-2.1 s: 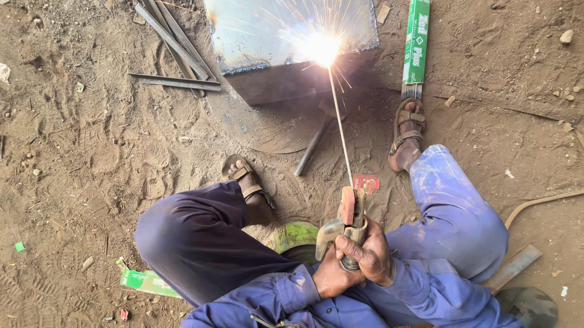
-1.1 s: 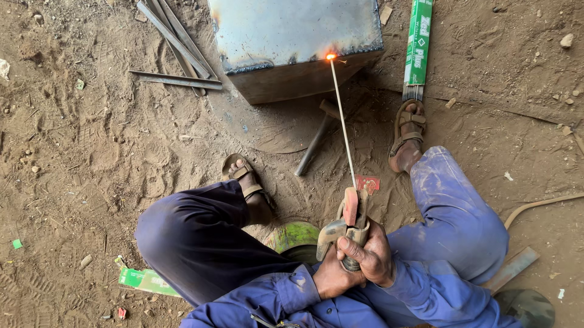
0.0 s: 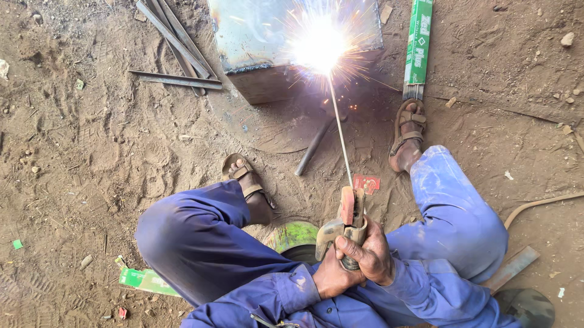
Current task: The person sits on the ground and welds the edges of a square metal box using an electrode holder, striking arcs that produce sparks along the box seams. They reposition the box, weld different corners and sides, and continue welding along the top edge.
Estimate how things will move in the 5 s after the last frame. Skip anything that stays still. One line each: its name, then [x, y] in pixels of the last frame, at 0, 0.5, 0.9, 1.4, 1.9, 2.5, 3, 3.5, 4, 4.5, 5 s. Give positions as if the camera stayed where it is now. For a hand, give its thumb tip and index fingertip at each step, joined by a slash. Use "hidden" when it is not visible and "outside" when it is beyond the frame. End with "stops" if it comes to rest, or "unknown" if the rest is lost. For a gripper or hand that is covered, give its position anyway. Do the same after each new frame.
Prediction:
welding electrode holder with rod: [352, 221] [351, 221] [353, 222] [352, 221] [351, 220] [387, 217] [356, 227] [349, 220] [345, 219] stops
left hand: [368, 274]/[364, 253] [364, 272]/[363, 256] [368, 271]/[365, 249] [367, 269]/[364, 245] [367, 272]/[364, 253] [381, 287]/[377, 250] [375, 270]/[376, 253] [372, 262]/[373, 248] [371, 258]/[370, 241] stops
right hand: [339, 240]/[337, 229] [337, 241]/[334, 228] [342, 242]/[332, 232] [340, 240]/[334, 228] [339, 239]/[334, 229] [404, 227]/[378, 220] [352, 247]/[346, 220] [343, 236]/[339, 212] [337, 235]/[335, 214] stops

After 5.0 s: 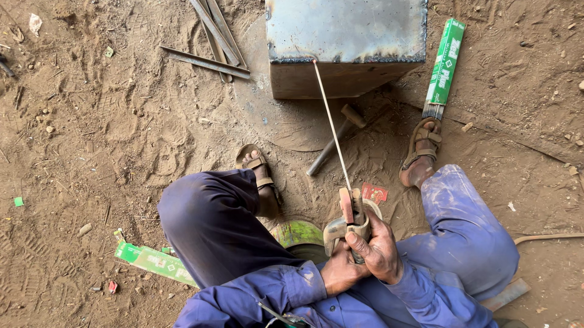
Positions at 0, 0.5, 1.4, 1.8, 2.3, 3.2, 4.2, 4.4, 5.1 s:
welding electrode holder with rod: [355, 222] [354, 222] [379, 221] [361, 223] [356, 223] [362, 221] [361, 226] [359, 224] [355, 223]
left hand: [374, 265]/[375, 252] [373, 266]/[374, 254] [378, 271]/[373, 238] [377, 266]/[377, 249] [376, 266]/[376, 248] [377, 267]/[367, 244] [378, 269]/[371, 241] [379, 267]/[375, 237] [375, 266]/[373, 241]
right hand: [348, 236]/[346, 212] [348, 236]/[346, 210] [384, 232]/[367, 218] [354, 236]/[352, 215] [349, 235]/[348, 217] [360, 234]/[350, 214] [352, 238]/[353, 220] [353, 236]/[357, 207] [347, 234]/[348, 214]

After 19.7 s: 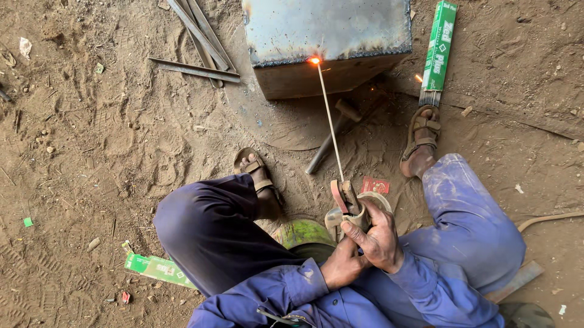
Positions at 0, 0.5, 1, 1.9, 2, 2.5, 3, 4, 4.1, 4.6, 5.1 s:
welding electrode holder with rod: [350, 213] [352, 212] [353, 212] [369, 211] [363, 213] [362, 210] stops
left hand: [377, 255]/[374, 222] [376, 254]/[375, 224] [380, 255]/[375, 224] [377, 258]/[370, 237] [376, 260]/[373, 233] [377, 261]/[374, 229] [377, 260]/[374, 228] [377, 259]/[373, 226] stops
right hand: [343, 224]/[349, 204] [343, 223]/[347, 205] [344, 224]/[350, 207] [362, 225]/[359, 203] [358, 226]/[356, 209] [354, 221]/[353, 207] stops

